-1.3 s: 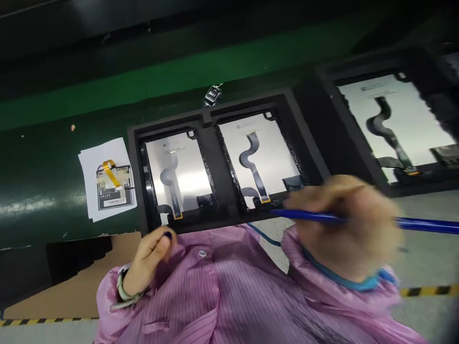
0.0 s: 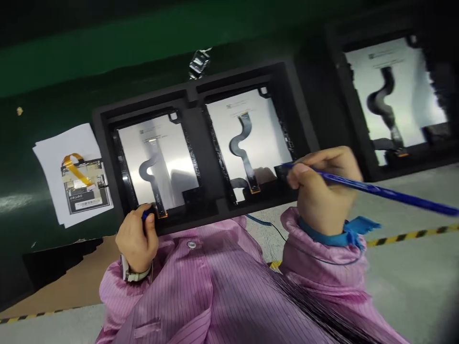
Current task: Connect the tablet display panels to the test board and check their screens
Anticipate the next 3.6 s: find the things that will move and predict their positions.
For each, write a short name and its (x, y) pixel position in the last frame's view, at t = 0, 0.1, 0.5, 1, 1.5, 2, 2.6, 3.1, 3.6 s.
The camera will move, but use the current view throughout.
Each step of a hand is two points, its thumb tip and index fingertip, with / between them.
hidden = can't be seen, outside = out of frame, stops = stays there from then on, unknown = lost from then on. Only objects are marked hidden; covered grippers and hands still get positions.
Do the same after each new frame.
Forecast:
blue marker pen: (369, 189) (345, 182) (330, 183) (356, 219) (273, 205) (164, 208) (157, 215) (309, 199) (284, 169)
blue pen cap: (146, 217) (143, 217) (144, 222) (144, 217) (145, 209) hidden hidden (186, 194) (199, 186)
tablet display panel with flex cable: (156, 166) (156, 166) (156, 166) (149, 161) (133, 162) (47, 184) (50, 182) (149, 149) (151, 157)
left hand: (150, 215)/(152, 206) (146, 215)/(148, 206) (153, 214)/(151, 223) (202, 188)/(202, 180) (172, 208)/(161, 204) (9, 248)/(61, 238) (13, 248)/(66, 240) (196, 189)/(190, 193) (203, 183)/(217, 169)
right hand: (287, 165)/(300, 171) (283, 165)/(294, 177) (275, 169)/(292, 187) (288, 183)/(290, 187) (226, 197)/(223, 200) (132, 212)/(140, 218) (121, 219)/(133, 224) (283, 170)/(268, 160) (269, 158)/(276, 159)

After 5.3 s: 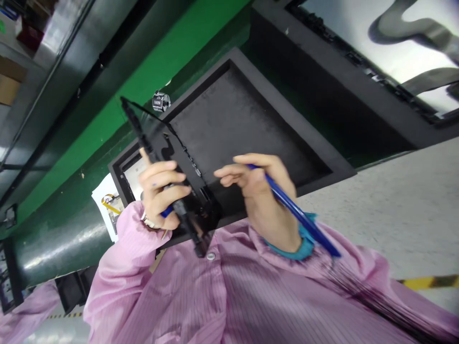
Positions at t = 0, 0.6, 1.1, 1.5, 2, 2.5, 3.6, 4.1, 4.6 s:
blue marker pen: (294, 209) outside (248, 219) (235, 233) (229, 225) (283, 143) hidden hidden hidden
blue pen cap: (167, 211) (286, 151) (208, 247) (204, 249) hidden hidden hidden hidden hidden
tablet display panel with flex cable: (171, 174) (234, 148) (219, 142) stops
left hand: (191, 205)/(189, 181) (299, 157)/(291, 150) (206, 256)/(227, 253) (194, 255)/(224, 239) (171, 266)/(215, 197) (209, 191)/(196, 165) (102, 204)/(113, 200) (93, 195)/(99, 188) (109, 196)/(110, 191)
right hand: (251, 170)/(237, 167) (458, 193)/(458, 146) (206, 213)/(226, 233) (195, 231)/(194, 236) (191, 237)/(167, 216) (254, 154)/(261, 131) unknown

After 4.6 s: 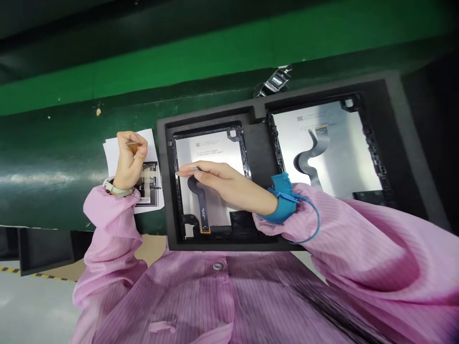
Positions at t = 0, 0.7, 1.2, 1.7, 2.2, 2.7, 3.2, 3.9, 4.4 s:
orange test board flex cable: (133, 148) (162, 164) (168, 181) (169, 183) (170, 182) (157, 178) (143, 173) stops
left hand: (144, 150)/(139, 143) (168, 162)/(166, 168) (170, 178)/(166, 184) (172, 182)/(166, 187) (177, 182)/(168, 187) (180, 184)/(170, 186) (129, 192)/(136, 189) (147, 207)/(145, 191) (192, 228)/(186, 205)
right hand: (190, 172)/(177, 176) (180, 192)/(190, 194) (180, 185)/(183, 192) (181, 185)/(185, 191) (180, 184)/(185, 191) (179, 186)/(182, 190) (232, 198)/(227, 175) (237, 209)/(247, 183) (251, 200)/(258, 173)

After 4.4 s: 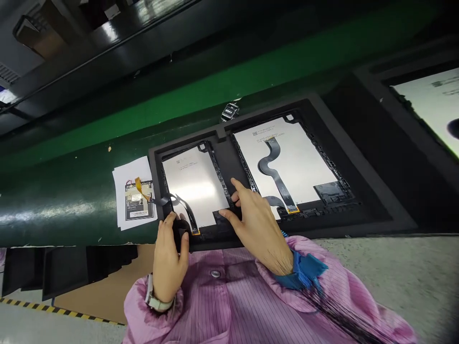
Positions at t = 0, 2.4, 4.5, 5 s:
tablet display panel with flex cable: (196, 188) (175, 184) (172, 190) hidden
left hand: (183, 232)/(176, 213) (127, 196)/(167, 181) (146, 204)/(156, 196) unknown
right hand: (225, 203)/(229, 180) (171, 217)/(165, 196) (205, 235)/(215, 248) (121, 149)/(129, 162)

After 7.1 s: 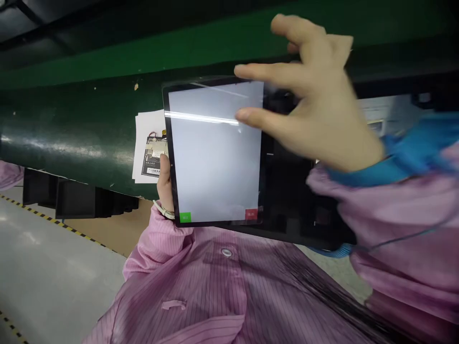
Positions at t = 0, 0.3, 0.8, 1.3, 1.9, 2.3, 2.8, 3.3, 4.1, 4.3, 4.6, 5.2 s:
tablet display panel with flex cable: (215, 153) (210, 158) (209, 160) (197, 161) (217, 160) (227, 161) (234, 162) (263, 160) (235, 162) stops
orange test board flex cable: hidden hidden hidden hidden (165, 141) (165, 141) (165, 141) (165, 141) (165, 142) (163, 138) (162, 137) (171, 131)
left hand: (162, 154)/(182, 139) (157, 151)/(192, 138) (159, 151)/(187, 134) (164, 130)/(186, 129) (218, 128)/(229, 99) (166, 179)/(170, 168) (167, 179)/(173, 164) (169, 177)/(173, 163) (174, 156)/(174, 162) (177, 155)/(177, 161) (177, 154)/(177, 161) (161, 159)/(148, 139)
right hand: (229, 118)/(232, 78) (190, 196)/(190, 123) (212, 164)/(226, 120) (226, 141)/(234, 95) (196, 80)/(195, 73) (219, 88)/(212, 78) (229, 87)/(219, 76) (283, 110)/(295, 101) (187, 163)/(188, 163) (181, 160)/(182, 167) (182, 157)/(181, 164) (237, 114)/(230, 119)

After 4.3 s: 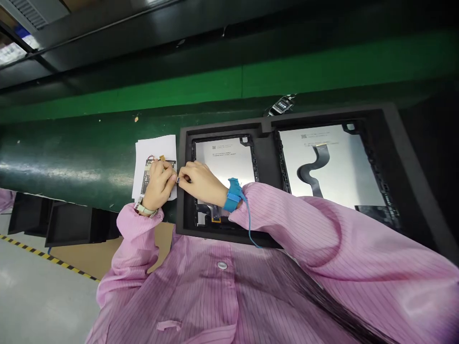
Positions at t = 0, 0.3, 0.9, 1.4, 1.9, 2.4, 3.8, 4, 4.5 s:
tablet display panel with flex cable: (225, 178) (225, 178) (225, 178) (225, 176) (198, 101) (200, 60) (170, 73) stops
tablet display panel with flex cable: (235, 191) (235, 191) (235, 191) (235, 191) (235, 191) (235, 191) (296, 167) (242, 171) (220, 178)
orange test board flex cable: (164, 161) (163, 159) (172, 155) (172, 155) (172, 155) (172, 155) (172, 155) (172, 155) (162, 136)
left hand: (176, 175)/(175, 180) (175, 173)/(175, 180) (162, 178)/(152, 161) (206, 197)/(192, 165) (175, 98)/(174, 100) (206, 30)/(204, 39) (196, 169)/(222, 153) (141, 157)/(163, 144) (159, 145)/(164, 156)
right hand: (179, 178)/(180, 185) (180, 176)/(179, 183) (223, 141)/(218, 144) (229, 130)/(231, 131) (294, 91)/(283, 83) (246, 135)/(241, 131) (321, 152)/(313, 128) (267, 168)/(261, 146) (251, 168)/(253, 172)

